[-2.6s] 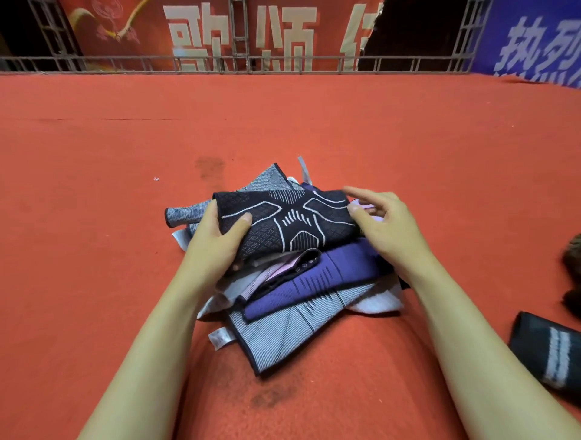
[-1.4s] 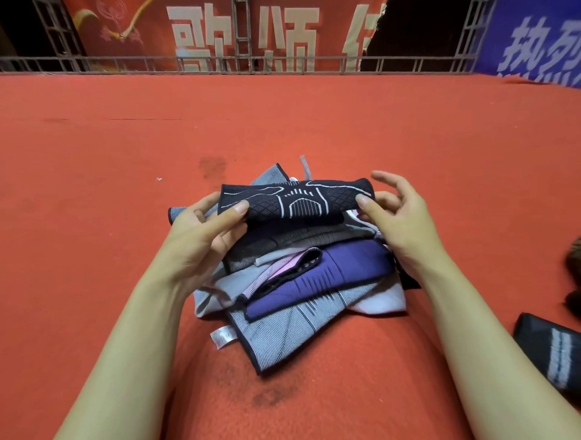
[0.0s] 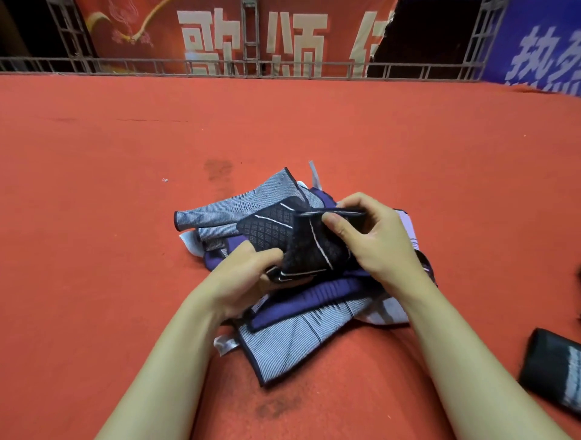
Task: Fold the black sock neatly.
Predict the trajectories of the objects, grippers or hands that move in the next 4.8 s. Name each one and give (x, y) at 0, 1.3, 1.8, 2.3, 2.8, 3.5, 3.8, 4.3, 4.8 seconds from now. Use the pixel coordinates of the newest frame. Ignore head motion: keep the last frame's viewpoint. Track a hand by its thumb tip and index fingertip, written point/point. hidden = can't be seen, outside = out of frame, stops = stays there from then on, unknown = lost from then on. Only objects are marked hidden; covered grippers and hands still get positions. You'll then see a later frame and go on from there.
black patterned sock: (295, 240) (311, 249) (250, 287) (106, 349) (128, 344) stops
black sock with gray lining: (241, 201) (241, 201) (241, 201) (241, 201) (241, 201) (254, 199) (284, 199) (295, 203) (279, 229)
left hand: (295, 261)/(310, 247) (279, 209)/(299, 213) (236, 251)/(243, 261) (142, 289)/(143, 290) (178, 225)/(165, 215) (225, 190)/(220, 198) (257, 183)/(316, 233) (281, 236)/(279, 226) (267, 230)/(287, 230)
right hand: (322, 218)/(333, 220) (327, 199)/(335, 202) (290, 245)/(296, 242) (188, 312)/(201, 300) (214, 303)/(201, 297) (289, 211)/(285, 197) (289, 219)/(296, 207) (319, 227)/(314, 223) (312, 234)/(300, 229)

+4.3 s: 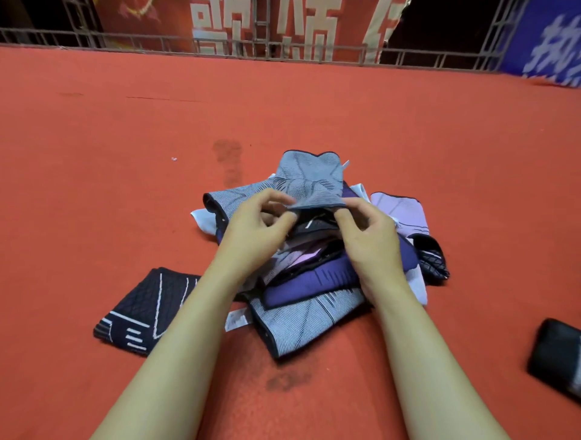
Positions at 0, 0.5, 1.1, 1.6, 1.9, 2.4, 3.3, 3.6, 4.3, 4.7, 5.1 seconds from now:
black sock with gray lining: (310, 184) (294, 210) (316, 211) (308, 234) (311, 223) (328, 226) (322, 229) (323, 226) (324, 232) (348, 221) (336, 216)
left hand: (296, 217)/(295, 206) (284, 209)/(304, 209) (317, 225)/(318, 223) (290, 202)/(313, 223) (291, 205)/(303, 210) (311, 226)/(319, 221) (307, 242)/(309, 213) (301, 225)/(320, 218) (301, 212)/(321, 215) (332, 221)/(326, 206) (335, 246)/(333, 234)
right hand: (336, 209)/(330, 205) (328, 215)/(315, 210) (339, 201)/(338, 214) (327, 221)/(311, 233) (321, 231)/(325, 221) (339, 223)/(327, 221) (342, 230)/(330, 215) (347, 228)/(334, 207) (329, 249)/(303, 214) (370, 213)/(330, 182) (366, 212)/(329, 181)

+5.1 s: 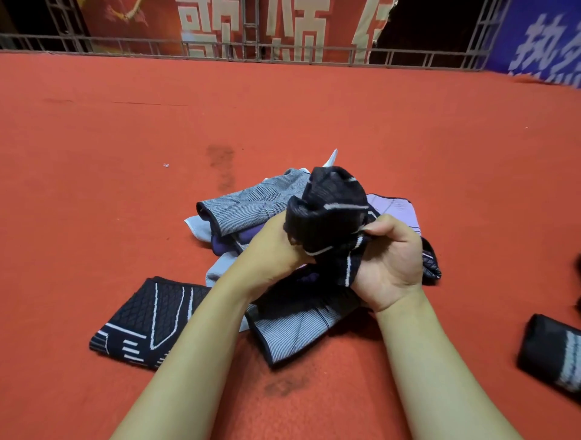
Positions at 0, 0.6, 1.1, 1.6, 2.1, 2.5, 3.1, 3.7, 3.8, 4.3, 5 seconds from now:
black sock with gray lining: (329, 220) (330, 223) (319, 217) (324, 209) (324, 222) (315, 205) (316, 215) (310, 231) (294, 243) (319, 243) (328, 219)
left hand: (329, 250)/(326, 238) (322, 220)/(325, 201) (272, 196)/(278, 185) (308, 196)/(300, 201) (258, 201)/(274, 204) (256, 158)/(272, 177) (256, 184)/(268, 187) (258, 155)/(268, 161) (273, 159)/(282, 165) (261, 153)/(264, 179) (298, 207)/(298, 176)
right hand: (357, 217)/(320, 186) (341, 201)/(320, 203) (343, 188)/(328, 201) (351, 178)/(331, 204) (391, 198)/(392, 199) (366, 190)/(369, 172) (379, 195)/(374, 179) (358, 187)/(365, 194) (329, 209)/(335, 204) (338, 190)/(324, 196) (343, 182)/(349, 178)

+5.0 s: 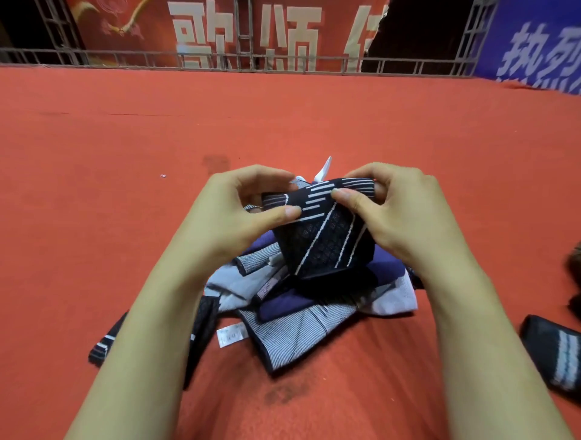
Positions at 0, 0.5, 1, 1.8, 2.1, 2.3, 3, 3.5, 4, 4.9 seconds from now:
black sock with gray lining: (322, 227) (326, 227) (304, 216) (280, 230) (233, 239) (196, 275) (151, 325) (129, 316) stops
left hand: (293, 216)/(292, 186) (317, 216)/(303, 225) (292, 220)/(293, 194) (266, 180)/(265, 204) (211, 198)/(214, 203) (164, 256)/(172, 257) (143, 261)/(143, 267) (250, 221)/(244, 253) (217, 238)/(202, 237) (224, 232)/(197, 230)
right hand: (336, 191)/(342, 186) (329, 180)/(335, 175) (335, 194)/(329, 193) (311, 183)/(315, 198) (260, 225)/(255, 251) (230, 250)/(232, 261) (198, 302)/(193, 283) (287, 247)/(280, 241) (282, 246)/(276, 222) (265, 238)/(260, 234)

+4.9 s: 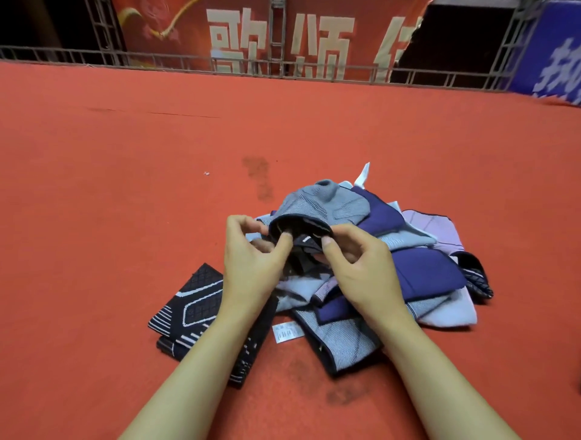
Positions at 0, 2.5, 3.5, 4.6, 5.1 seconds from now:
black sock with gray lining: (313, 213) (307, 250) (327, 261) (325, 234) (328, 230)
left hand: (285, 231)/(261, 227) (296, 240)/(315, 239) (300, 244)/(299, 254) (271, 218)/(268, 199) (268, 222)/(267, 200)
right hand: (326, 240)/(320, 236) (321, 227)/(288, 237) (349, 233)/(320, 243) (368, 208)/(361, 214) (379, 204)/(373, 201)

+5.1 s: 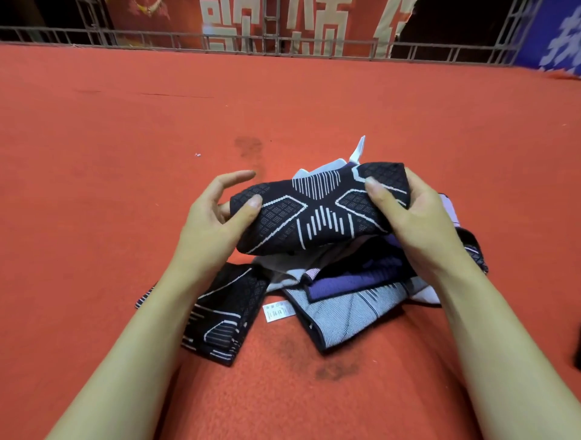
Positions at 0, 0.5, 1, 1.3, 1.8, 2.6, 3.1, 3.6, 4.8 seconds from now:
black sock with gray lining: (320, 209) (310, 227) (325, 247) (320, 231) (301, 237) (300, 220) (306, 220) (302, 222) (207, 288)
left hand: (255, 200)/(254, 177) (237, 203)/(243, 187) (296, 226)/(289, 214) (292, 206)/(309, 210) (266, 191)/(274, 204) (270, 197)/(261, 180) (281, 222)/(293, 223) (275, 201)/(291, 214) (158, 280)/(175, 279)
right hand: (371, 178)/(366, 176) (384, 178)/(378, 189) (371, 166)/(357, 177) (389, 169)/(343, 174) (322, 219)/(317, 197) (319, 216)/(309, 220) (338, 193)/(323, 217) (324, 209)/(324, 235) (275, 278)/(237, 258)

